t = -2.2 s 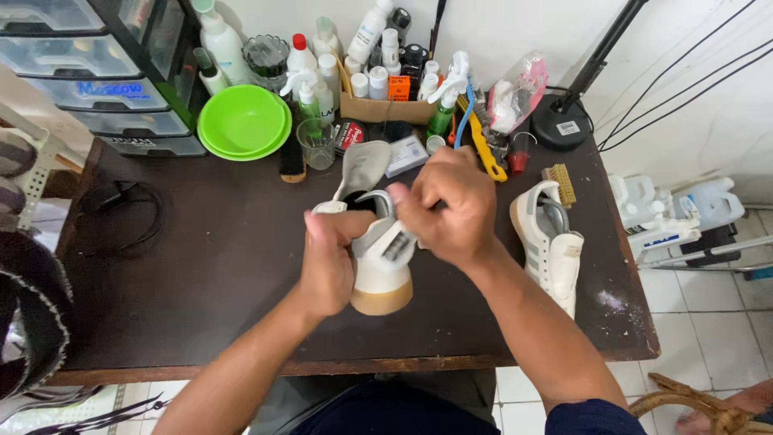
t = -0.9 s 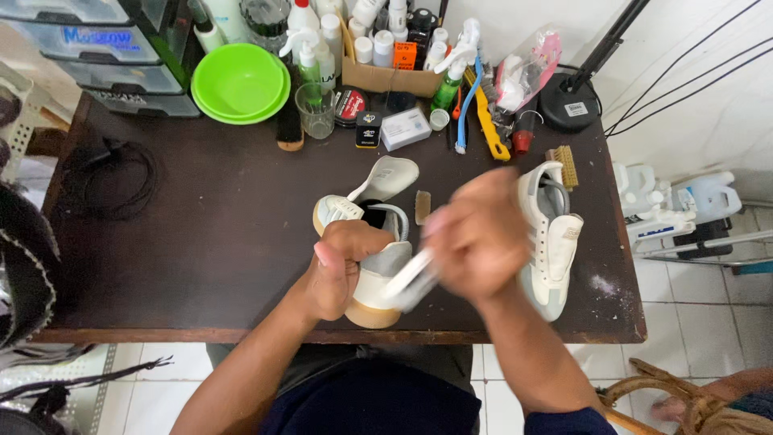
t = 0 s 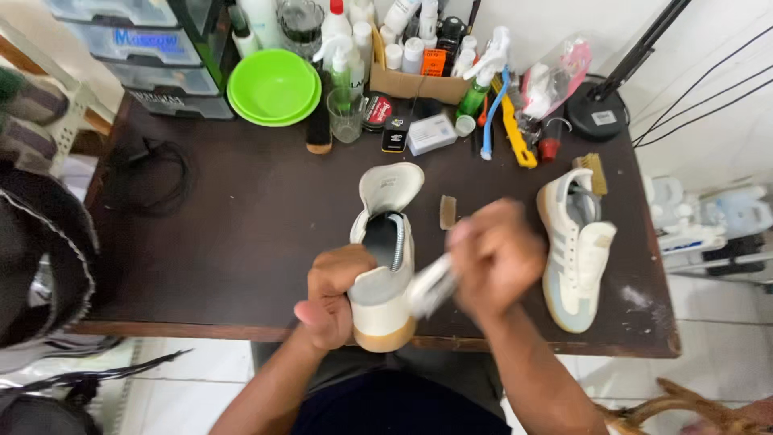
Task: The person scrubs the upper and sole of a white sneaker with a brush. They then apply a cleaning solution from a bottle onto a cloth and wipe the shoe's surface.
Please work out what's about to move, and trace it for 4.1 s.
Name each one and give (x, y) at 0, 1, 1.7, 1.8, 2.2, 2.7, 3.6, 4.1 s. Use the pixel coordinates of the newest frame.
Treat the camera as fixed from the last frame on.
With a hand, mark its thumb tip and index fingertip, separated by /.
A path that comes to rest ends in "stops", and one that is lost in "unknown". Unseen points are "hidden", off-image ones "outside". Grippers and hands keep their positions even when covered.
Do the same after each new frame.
white sneaker with grey stripes: (383, 266) (380, 276) (383, 294) (375, 282) (319, 223) (341, 260) (344, 286) (357, 300)
white-headed brush with black handle: (432, 285) (433, 249) (471, 279) (464, 279) (408, 251) (424, 295) (433, 227) (416, 233)
left hand: (287, 315)/(364, 306) (290, 361)/(340, 330) (370, 291)/(385, 279) (362, 282)/(383, 265) (337, 246)/(349, 220) (414, 357)/(417, 303) (389, 211)/(393, 209) (364, 225)/(372, 221)
right hand: (454, 221)/(471, 265) (456, 215)/(464, 247) (449, 239)/(441, 278) (453, 236)/(443, 271) (446, 224)/(422, 224) (405, 238)/(405, 201) (452, 214)/(452, 222) (426, 221)/(435, 226)

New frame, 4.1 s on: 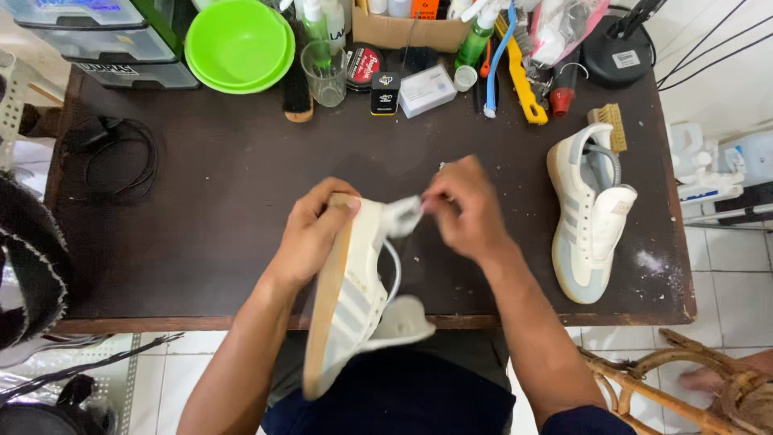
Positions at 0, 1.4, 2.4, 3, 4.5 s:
white sneaker with grey stripes: (348, 288) (352, 324) (349, 332) (353, 329) (338, 342)
white-headed brush with black handle: (408, 213) (387, 269) (396, 216) (404, 227) (430, 227)
left hand: (351, 205)/(359, 199) (343, 241)/(365, 230) (342, 250)/(362, 245) (346, 248)/(364, 241) (326, 277)/(361, 259)
right hand: (419, 200)/(430, 203) (385, 242)/(407, 254) (409, 174)/(427, 202) (417, 184)/(438, 210) (446, 192)/(463, 213)

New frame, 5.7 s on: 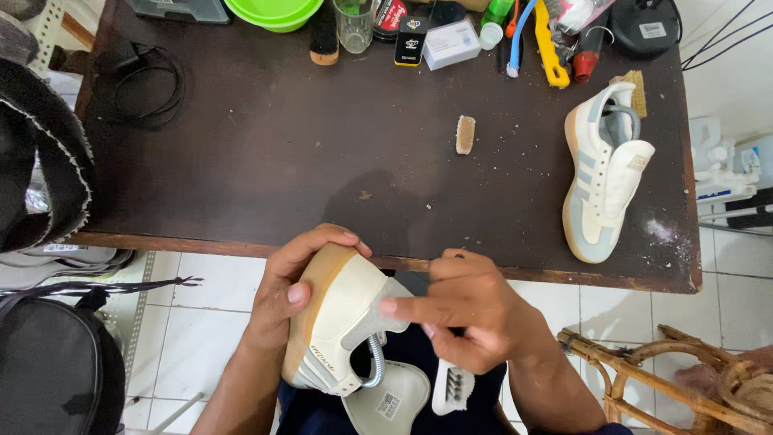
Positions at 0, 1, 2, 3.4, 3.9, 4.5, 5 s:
white sneaker with grey stripes: (338, 320) (324, 296) (346, 219) (310, 130) (340, 146) (374, 122) (373, 129)
white-headed brush with black handle: (453, 381) (422, 367) (502, 191) (477, 172) (507, 90) stops
left hand: (306, 289)/(353, 244) (315, 228)/(336, 200) (255, 172)/(279, 164) (214, 155)/(236, 143) (251, 127)/(265, 111) (334, 49)/(360, 50) (343, 74)/(359, 57)
right hand: (429, 309)/(385, 308) (414, 297)/(365, 292) (455, 242)/(475, 199) (458, 172)/(479, 133) (448, 145)/(457, 111) (464, 108)/(470, 99) (466, 116)/(464, 114)

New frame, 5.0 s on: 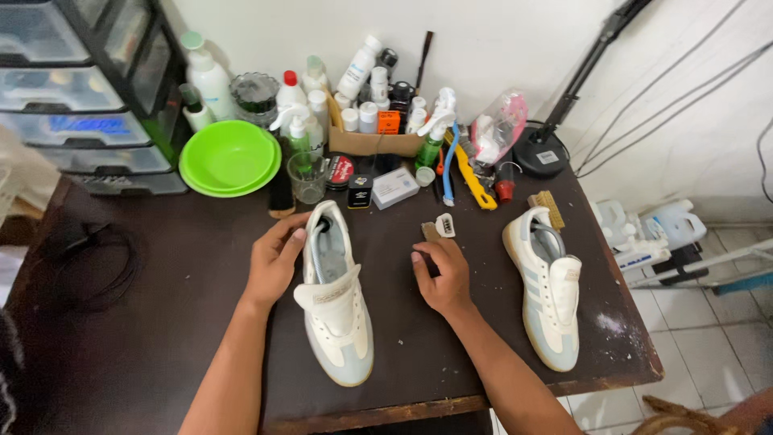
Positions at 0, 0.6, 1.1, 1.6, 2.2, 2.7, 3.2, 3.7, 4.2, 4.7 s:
pink and clear plastic bag of cotton pads: (498, 129) (498, 129) (498, 129) (498, 129) (495, 122) (427, 146) (409, 262) (432, 303) (426, 302) (424, 284)
left hand: (298, 231)/(311, 215) (298, 233)/(296, 225) (286, 232)/(291, 225) (264, 222)/(288, 248) (255, 225)/(275, 253) (247, 245)/(269, 241) (379, 312)/(346, 241) (402, 304)/(405, 266) (395, 307)/(396, 268) (379, 295)/(383, 265)
right hand: (415, 250)/(413, 248) (419, 243)/(417, 246) (418, 245)/(416, 247) (417, 247)/(416, 248) (480, 150)/(485, 137) (459, 187)/(455, 189) (476, 275)/(450, 263) (454, 321)/(476, 342) (444, 307)/(439, 313) (543, 273)/(542, 272)

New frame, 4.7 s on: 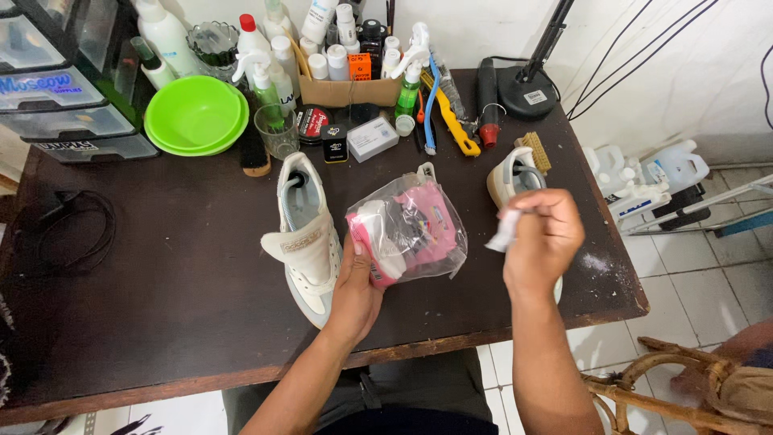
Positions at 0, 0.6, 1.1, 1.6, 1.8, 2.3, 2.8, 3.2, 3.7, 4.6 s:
pink and clear plastic bag of cotton pads: (407, 232) (497, 43) (487, 62) stops
white cotton pad: (504, 230) (465, 135) (435, 64) hidden hidden hidden hidden outside (310, 65) (403, 283)
small translucent white bottle: (338, 63) (338, 63) (338, 63) (338, 63) (338, 63) (337, 61) (338, 48) (335, 22) (244, 117) (343, 320)
small white bottle cap: (337, 53) (337, 53) (337, 53) (337, 53) (337, 53) (338, 53) (344, 21) outside (273, 75) (366, 286)
left hand: (358, 243)/(363, 215) (411, 276)/(420, 248) (189, 255)/(277, 227) (214, 159)/(225, 202) (209, 161)/(222, 202) (202, 156)/(218, 196) (200, 155)/(216, 191) (202, 157)/(210, 194) (221, 162)/(230, 110) (332, 325)/(351, 349)
right hand: (522, 211)/(520, 209) (506, 59)/(514, 74) (438, 58)/(424, 38) (304, 34)/(290, 33) (339, 0)/outside (334, 62)/(350, 53) (333, 39)/(351, 24) outside (266, 87)/(282, 81) (395, 323)/(334, 292)

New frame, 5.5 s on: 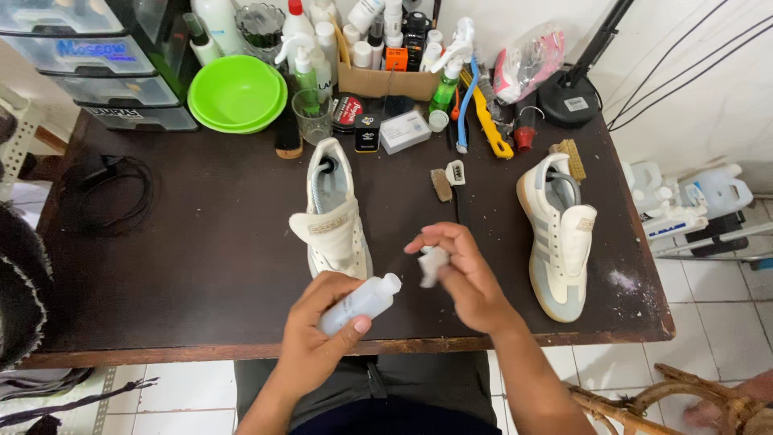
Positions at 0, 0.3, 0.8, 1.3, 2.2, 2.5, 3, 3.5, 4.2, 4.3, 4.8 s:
white cotton pad: (431, 267) (408, 268) (386, 282) (383, 289) (397, 280) (403, 277) (404, 282) (385, 282) (382, 276) (384, 275) (389, 273)
small translucent white bottle: (359, 306) (350, 307) (361, 292) (363, 291) (370, 292) (331, 286) (217, 232) (367, 271) hidden hidden hidden
left hand: (367, 317)/(370, 292) (364, 320)/(354, 282) (358, 306)/(357, 275) (357, 300)/(361, 274) (365, 305)/(371, 279) (348, 298)/(332, 259) (232, 237)/(204, 228) (353, 278)/(352, 276) (362, 268)/(359, 259) stops
right hand: (439, 264)/(423, 235) (404, 279)/(408, 258) (394, 289)/(384, 266) (393, 293)/(376, 267) (406, 286)/(394, 262) (420, 280)/(401, 263) (418, 281)/(399, 263) (399, 282)/(389, 263) (397, 283)/(388, 257) (397, 278)/(388, 252) (403, 280)/(394, 252)

